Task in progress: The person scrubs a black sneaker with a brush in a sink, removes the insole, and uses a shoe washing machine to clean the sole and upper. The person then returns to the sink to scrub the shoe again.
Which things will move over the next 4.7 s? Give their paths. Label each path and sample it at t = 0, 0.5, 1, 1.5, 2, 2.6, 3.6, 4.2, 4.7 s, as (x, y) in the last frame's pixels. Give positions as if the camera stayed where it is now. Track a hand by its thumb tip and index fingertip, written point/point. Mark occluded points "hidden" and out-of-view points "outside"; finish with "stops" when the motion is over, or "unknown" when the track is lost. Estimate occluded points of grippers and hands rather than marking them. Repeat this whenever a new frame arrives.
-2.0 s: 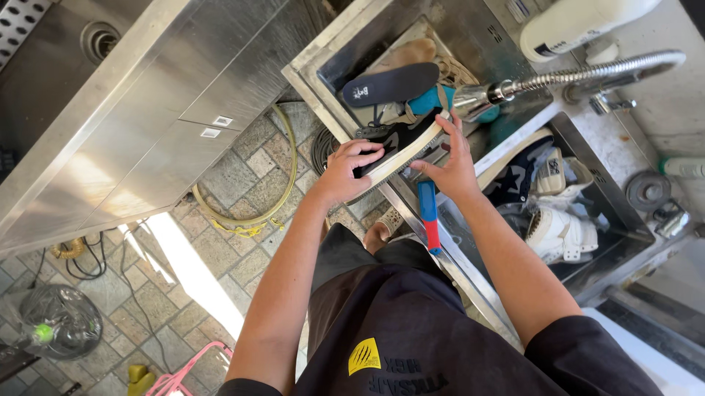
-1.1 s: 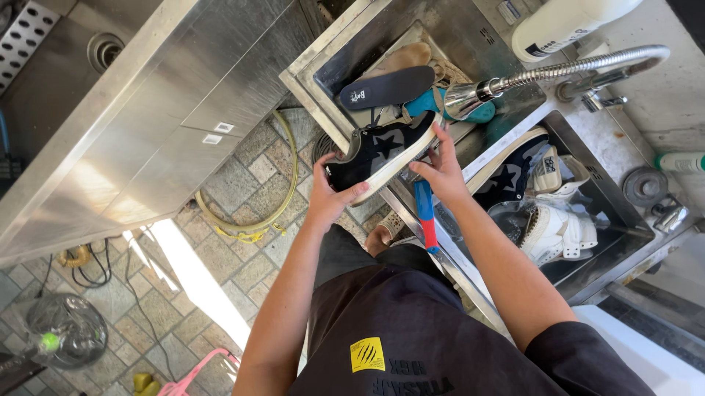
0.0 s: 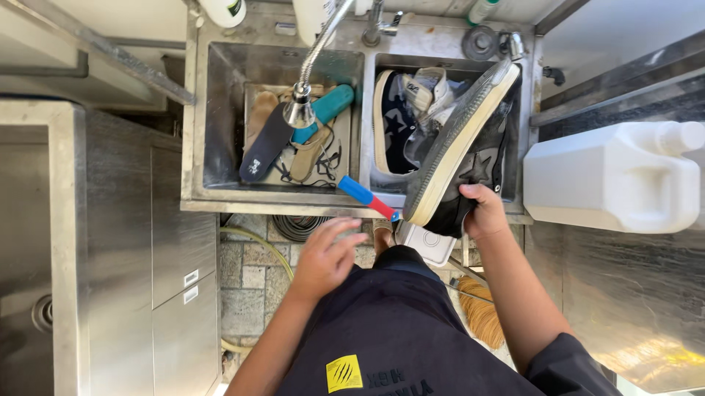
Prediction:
black sneaker with grey star and cream sole: (463, 151) (448, 154) (440, 178) (452, 179) (458, 181) (465, 172) stops
black sneaker with grey star and cream sole: (393, 124) (393, 124) (393, 124) (393, 124) (393, 124) (429, 122) (325, 155) (246, 148) (178, 165)
left hand: (352, 248)/(362, 235) (344, 367)/(341, 361) (347, 382)/(350, 370) (337, 294)/(335, 278) (330, 278)/(329, 264) (348, 255)/(345, 243) (295, 272)/(286, 257) (220, 392)/(217, 381) (165, 369)/(159, 356)
right hand: (465, 189)/(452, 169) (483, 184)/(466, 142) (463, 191)/(433, 169) (451, 184)/(440, 175) (425, 183)/(423, 161) (437, 115)/(450, 113) (364, 149)/(350, 147) (294, 152)/(275, 144) (224, 159)/(207, 157)

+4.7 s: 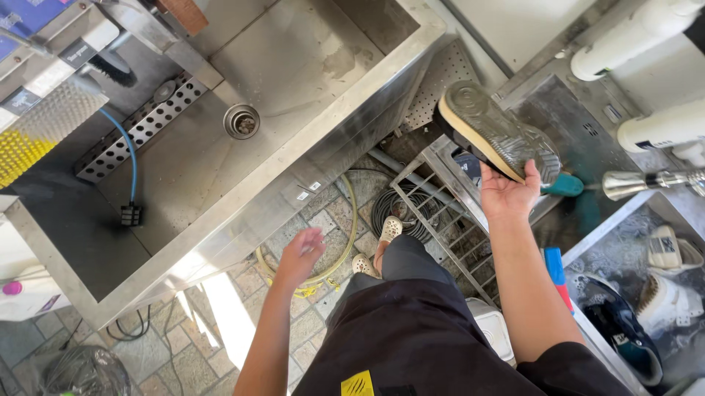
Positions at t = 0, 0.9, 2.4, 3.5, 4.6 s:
black sneaker with grey star and cream sole: (498, 134) (125, 99) outside outside outside
left hand: (325, 244)/(321, 230) (209, 187)/(146, 150) (75, 236)/(33, 248) (32, 193)/outside (46, 191)/(91, 179)
right hand: (533, 161)/(516, 147) (282, 112)/(266, 113) outside (108, 150)/(99, 167) (102, 163)/(101, 174)

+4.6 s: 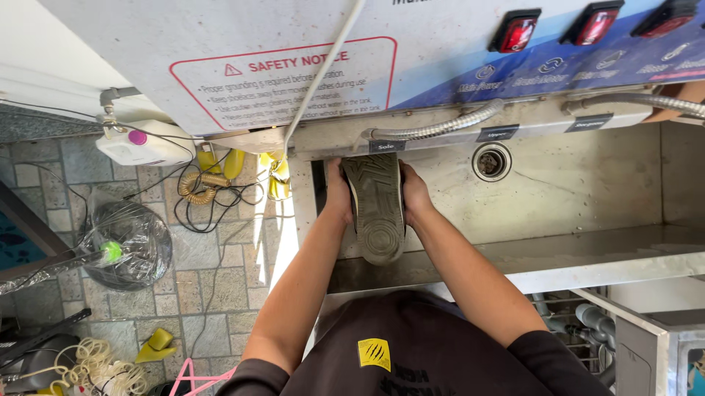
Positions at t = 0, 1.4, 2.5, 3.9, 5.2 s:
black sneaker with grey star and cream sole: (376, 204) (372, 175) (378, 178) (394, 190) (413, 179)
left hand: (338, 156)/(368, 158) (351, 149)/(367, 151) (354, 145)/(365, 143) (358, 160)/(365, 145) (363, 163)/(357, 143)
right hand: (402, 160)/(382, 160) (391, 159)/(382, 158) (396, 176)/(385, 165) (402, 229)/(413, 184) (465, 177)/(450, 167)

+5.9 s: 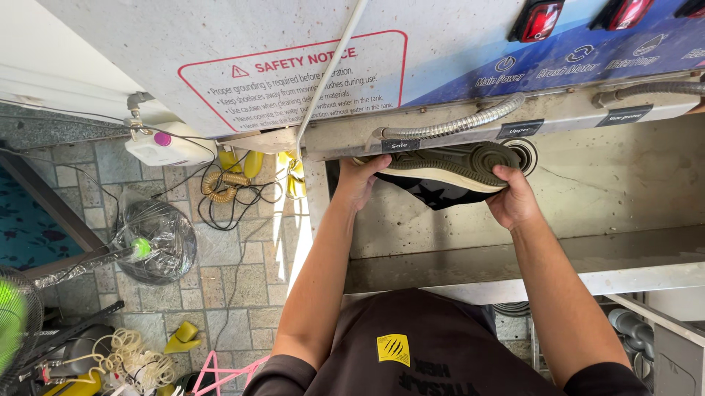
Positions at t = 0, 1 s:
left hand: (388, 160)/(379, 139) (392, 202)/(374, 154)
right hand: (499, 167)/(485, 156) (500, 215)/(493, 170)

